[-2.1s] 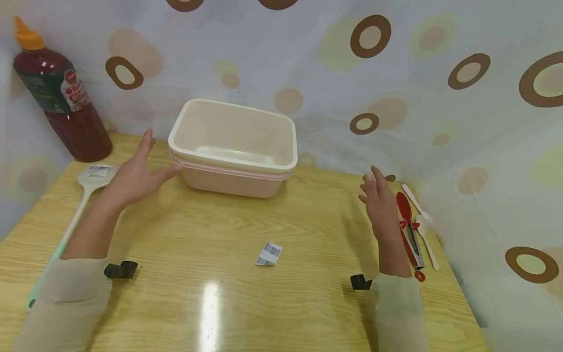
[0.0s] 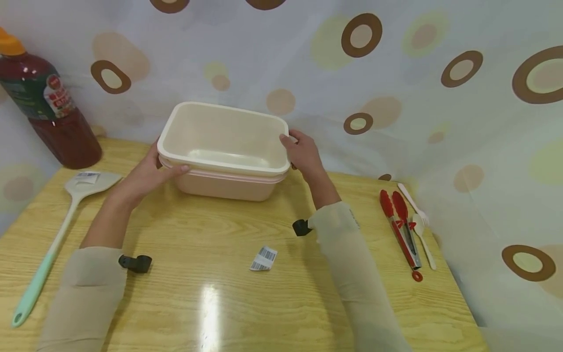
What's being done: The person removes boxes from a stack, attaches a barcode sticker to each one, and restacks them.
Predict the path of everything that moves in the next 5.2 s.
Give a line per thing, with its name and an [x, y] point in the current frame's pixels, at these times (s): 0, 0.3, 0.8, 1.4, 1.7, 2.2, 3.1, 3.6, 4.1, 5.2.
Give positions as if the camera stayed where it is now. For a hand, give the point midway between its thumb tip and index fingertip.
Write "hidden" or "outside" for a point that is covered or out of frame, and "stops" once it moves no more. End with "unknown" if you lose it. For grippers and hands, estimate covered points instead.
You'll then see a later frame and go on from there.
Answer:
cream plastic box: [225, 141] [225, 141] [225, 140] [225, 140] [227, 135] [229, 125] [272, 94] [322, 113] [353, 128] [346, 173]
right hand: [290, 133] [289, 133] [291, 133] [291, 133] [295, 127] [302, 115] [350, 87] [390, 104] [420, 120] [401, 158]

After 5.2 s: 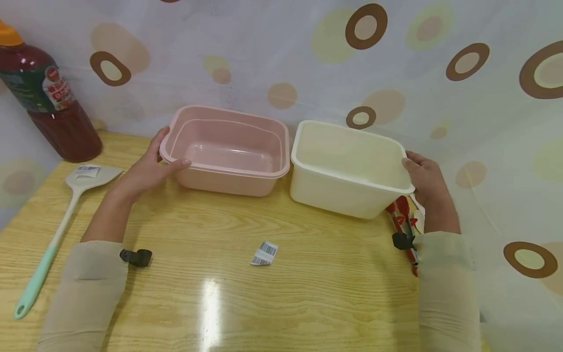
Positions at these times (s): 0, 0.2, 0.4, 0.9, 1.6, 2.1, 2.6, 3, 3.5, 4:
right hand: [405, 153] [402, 153] [399, 154] [398, 151] [398, 157] [398, 158] [402, 156] [425, 148] [403, 152] [334, 194]

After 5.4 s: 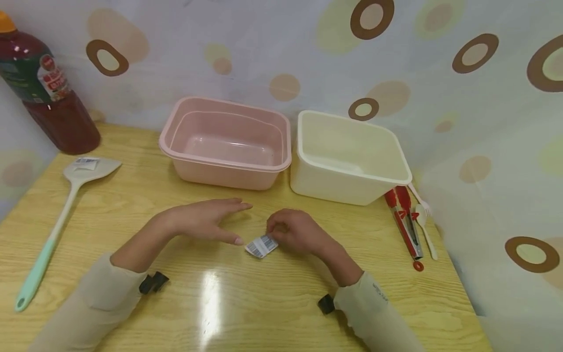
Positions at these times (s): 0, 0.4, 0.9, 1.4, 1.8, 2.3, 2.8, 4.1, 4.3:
sticker backing sheet: [261, 246] [260, 224] [255, 212] [256, 208] [256, 210] [253, 207] [252, 207] [251, 204] [250, 203]
small barcode sticker: [267, 242] [267, 219] [261, 207] [262, 203] [261, 203] [257, 202] [257, 201] [258, 196] [260, 192]
left hand: [256, 220] [260, 214] [257, 211] [257, 207] [260, 213] [259, 209] [259, 207] [256, 209] [255, 209]
right hand: [277, 231] [273, 211] [267, 197] [270, 194] [269, 193] [266, 196] [261, 198] [268, 196] [271, 195]

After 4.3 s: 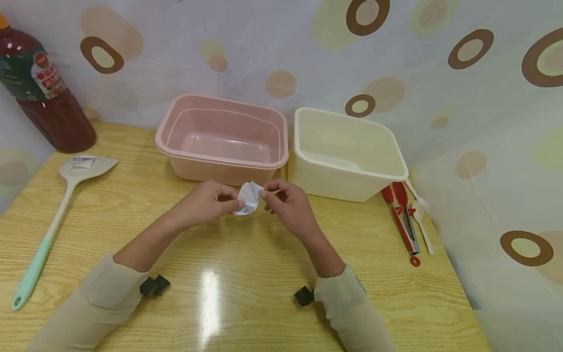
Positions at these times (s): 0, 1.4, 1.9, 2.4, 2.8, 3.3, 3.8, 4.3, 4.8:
sticker backing sheet: [247, 200] [244, 219] [249, 244] stops
small barcode sticker: [257, 190] [265, 182] [263, 184] [257, 189] [254, 189] [252, 187] [245, 184] [241, 186] [238, 186]
left hand: [252, 206] [244, 223] [246, 217] [254, 202] [255, 199] [253, 196] [248, 188] [245, 187] [242, 189]
right hand: [269, 192] [275, 187] [274, 188] [269, 192] [266, 193] [261, 192] [259, 190] stops

